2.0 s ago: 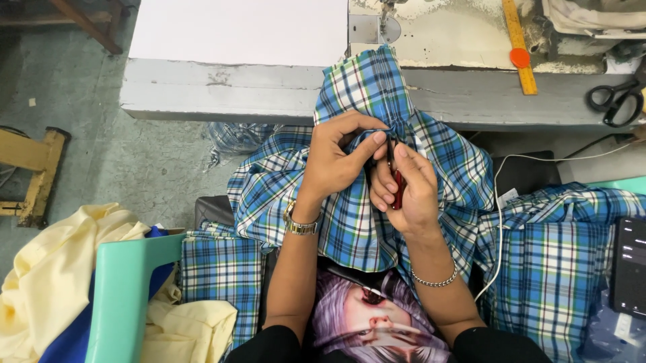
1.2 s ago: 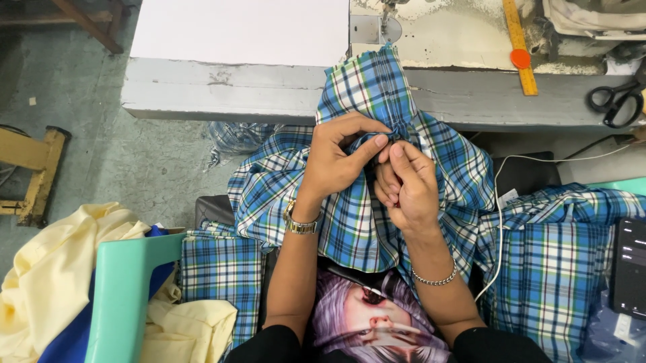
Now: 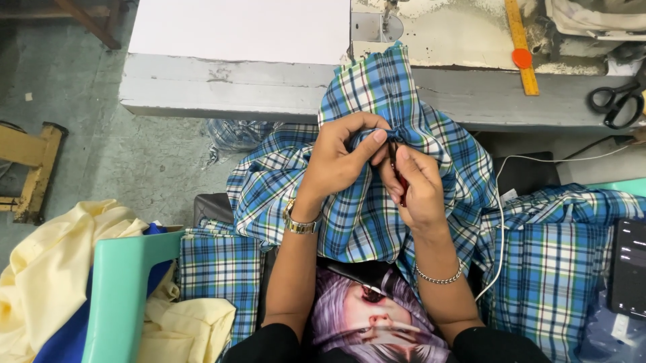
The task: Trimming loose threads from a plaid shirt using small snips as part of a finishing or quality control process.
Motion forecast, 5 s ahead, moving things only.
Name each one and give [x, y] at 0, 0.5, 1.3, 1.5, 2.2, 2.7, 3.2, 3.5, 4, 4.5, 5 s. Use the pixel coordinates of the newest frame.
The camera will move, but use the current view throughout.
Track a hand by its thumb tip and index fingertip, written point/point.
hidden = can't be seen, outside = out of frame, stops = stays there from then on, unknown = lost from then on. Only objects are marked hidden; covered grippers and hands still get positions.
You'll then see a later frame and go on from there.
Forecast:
blue plaid shirt: [361, 197] [361, 197] [364, 195] [364, 195] [364, 196] [364, 195] [364, 196] [362, 202] [362, 202] [361, 202] [364, 217]
red-handled thread snips: [397, 169] [400, 172] [397, 159] [401, 177] [402, 174] [401, 178] [396, 160] [395, 174] [398, 171] [397, 174] [413, 176]
left hand: [385, 130]/[396, 133] [389, 135]/[395, 134] [381, 124]/[391, 124] [383, 125]/[392, 122] [387, 131]/[399, 130] [383, 130]/[394, 132] [378, 130]/[383, 130] [387, 132]/[392, 132] [391, 136]/[398, 135] [388, 137]/[396, 133] [395, 172]/[405, 164]
right hand: [404, 148]/[374, 160] [407, 147]/[380, 164] [406, 149]/[380, 157] [406, 151]/[373, 161] [408, 147]/[383, 163] [404, 146]/[383, 166] [403, 146]/[375, 141] [399, 153]/[369, 159] [404, 150]/[380, 162] [402, 150]/[385, 168] [429, 163]/[404, 179]

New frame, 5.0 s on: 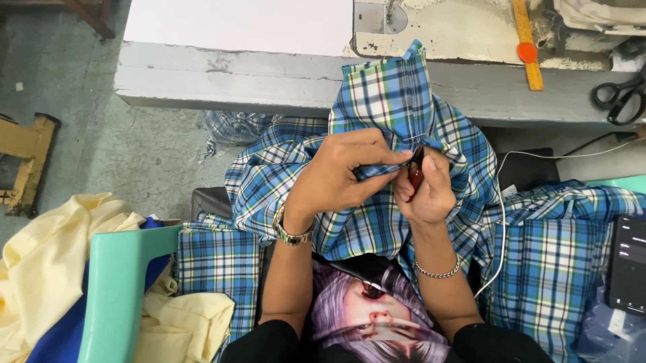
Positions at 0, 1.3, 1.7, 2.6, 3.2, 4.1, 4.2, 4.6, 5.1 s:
blue plaid shirt: [365, 212] [365, 196] [364, 196] [364, 195] [365, 196] [364, 197] [367, 200] [370, 207] [371, 165]
red-handled thread snips: [415, 170] [409, 169] [400, 166] [403, 165] [403, 164] [406, 166] [399, 157] [418, 157] [407, 193]
left hand: [398, 167]/[409, 158] [387, 123]/[396, 128] [389, 126]/[399, 131] [392, 125]/[402, 130] [392, 127]/[402, 132] [388, 131]/[396, 128] [395, 140]/[401, 127] [389, 149]/[395, 158] [382, 181]/[354, 84]
right hand: [431, 157]/[406, 173] [417, 150]/[388, 162] [407, 147]/[384, 164] [412, 145]/[390, 163] [408, 145]/[391, 165] [413, 147]/[382, 150] [405, 156]/[384, 152] [405, 157]/[399, 172] [382, 199]/[374, 178]

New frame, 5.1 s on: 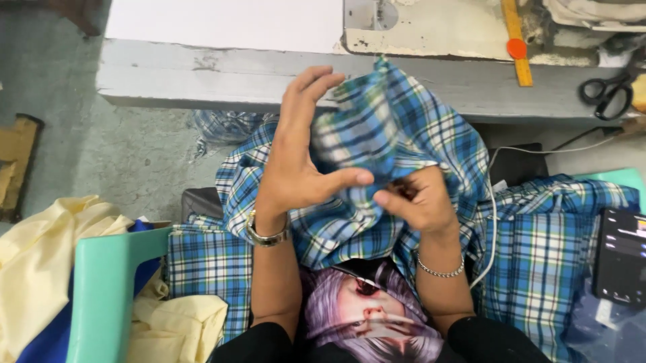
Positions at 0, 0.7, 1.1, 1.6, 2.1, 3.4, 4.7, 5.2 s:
blue plaid shirt: [363, 161] [391, 164] [364, 161] [361, 159] [352, 141] [353, 157] [356, 163] [353, 163]
red-handled thread snips: [400, 189] [467, 94] [432, 113] [439, 110] [428, 51] [361, 119] [364, 120] [379, 104]
left hand: [374, 177]/[345, 78] [296, 26]/[312, 37] [295, 36]/[313, 58] [352, 76]/[352, 82] [326, 51]/[324, 52] [334, 56]/[322, 63] [338, 61]/[323, 63] [337, 62]/[321, 58]
right hand: [374, 196]/[366, 174] [430, 134]/[401, 99] [390, 119]/[405, 134] [391, 101]/[400, 84] [408, 35]/[398, 47] [352, 97]/[342, 113] [355, 95]/[346, 113] [361, 90]/[361, 103]

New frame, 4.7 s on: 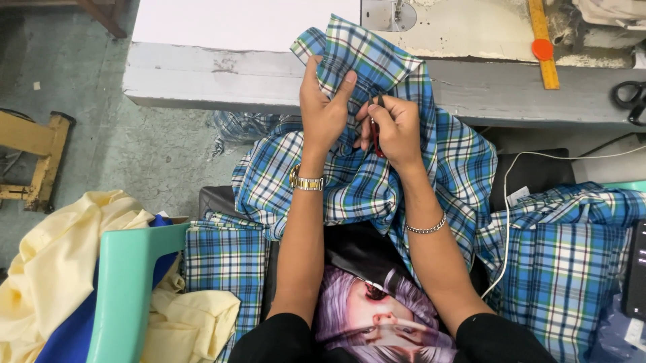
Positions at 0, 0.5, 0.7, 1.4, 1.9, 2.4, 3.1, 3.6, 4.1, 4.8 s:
blue plaid shirt: [368, 171] [365, 172] [363, 172] [362, 171] [359, 167] [357, 167] stops
red-handled thread snips: [378, 129] [392, 114] [393, 111] [393, 112] [387, 129] [383, 121] stops
left hand: [352, 70]/[338, 72] [352, 72]/[336, 67] [354, 71]/[342, 71] [365, 81]/[342, 58] [347, 73]/[344, 69] [348, 72]/[344, 66] [361, 86]/[346, 64] [359, 85]/[348, 75] [357, 84]/[347, 83] [360, 88]/[350, 87]
right hand: [369, 104]/[359, 121] [375, 99]/[375, 112] [365, 100]/[376, 100] [381, 95]/[381, 101] [383, 100]/[379, 101] [365, 111]/[380, 107] [364, 111]/[378, 111] [365, 108]/[378, 111] stops

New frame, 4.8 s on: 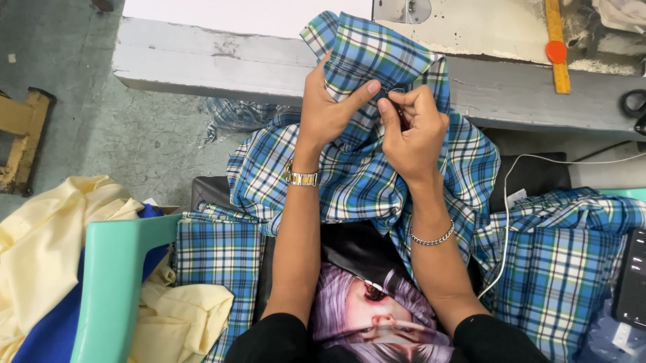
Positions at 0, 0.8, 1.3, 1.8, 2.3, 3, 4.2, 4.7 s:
blue plaid shirt: [363, 166] [362, 167] [364, 167] [363, 168] [364, 168] [365, 169] [391, 181] [381, 161]
red-handled thread snips: [402, 117] [400, 117] [416, 113] [413, 112] [406, 115] [413, 112] [450, 72] [526, 94]
left hand: [376, 81]/[365, 79] [374, 78]/[365, 72] [370, 76]/[364, 78] [368, 73]/[365, 72] [370, 74]/[363, 79] [380, 78]/[373, 74] [362, 189]/[382, 171] [336, 79]/[302, 67]
right hand: [382, 100]/[393, 106] [380, 99]/[391, 105] [396, 99]/[423, 84] [389, 94]/[391, 94] [382, 95]/[385, 98] [397, 96]/[394, 106] [433, 93]/[388, 46] [453, 101]/[481, 96]

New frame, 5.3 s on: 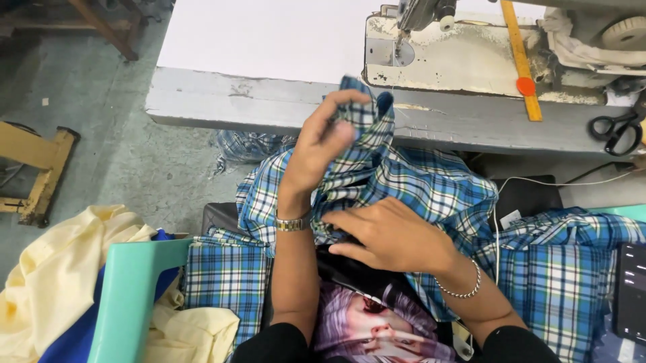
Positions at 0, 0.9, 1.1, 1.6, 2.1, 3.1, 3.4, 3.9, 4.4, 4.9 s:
blue plaid shirt: [373, 182] [356, 183] [355, 186] [365, 188] [370, 174] [360, 185] [360, 181] [361, 173] stops
red-handled thread snips: [436, 158] [373, 204] [388, 187] [396, 154] [439, 166] [399, 127] [393, 132] [402, 100] [390, 106] [400, 96]
left hand: [343, 114]/[332, 82] [362, 139]/[347, 78] [328, 141]/[316, 70] [325, 134]/[322, 72] [353, 123]/[305, 57] [327, 105]/[335, 85] [355, 109]/[331, 79] [357, 94]/[335, 67] [357, 110]/[337, 79] [357, 115]/[341, 86]
right hand: [332, 249]/[329, 226] [368, 204]/[366, 189] [366, 187]/[354, 172] [356, 167]/[360, 121] [399, 143]/[417, 135] [365, 129]/[375, 116] [369, 122]/[367, 129] [373, 91]/[373, 92] [361, 104]/[367, 108] [383, 92]/[378, 104]

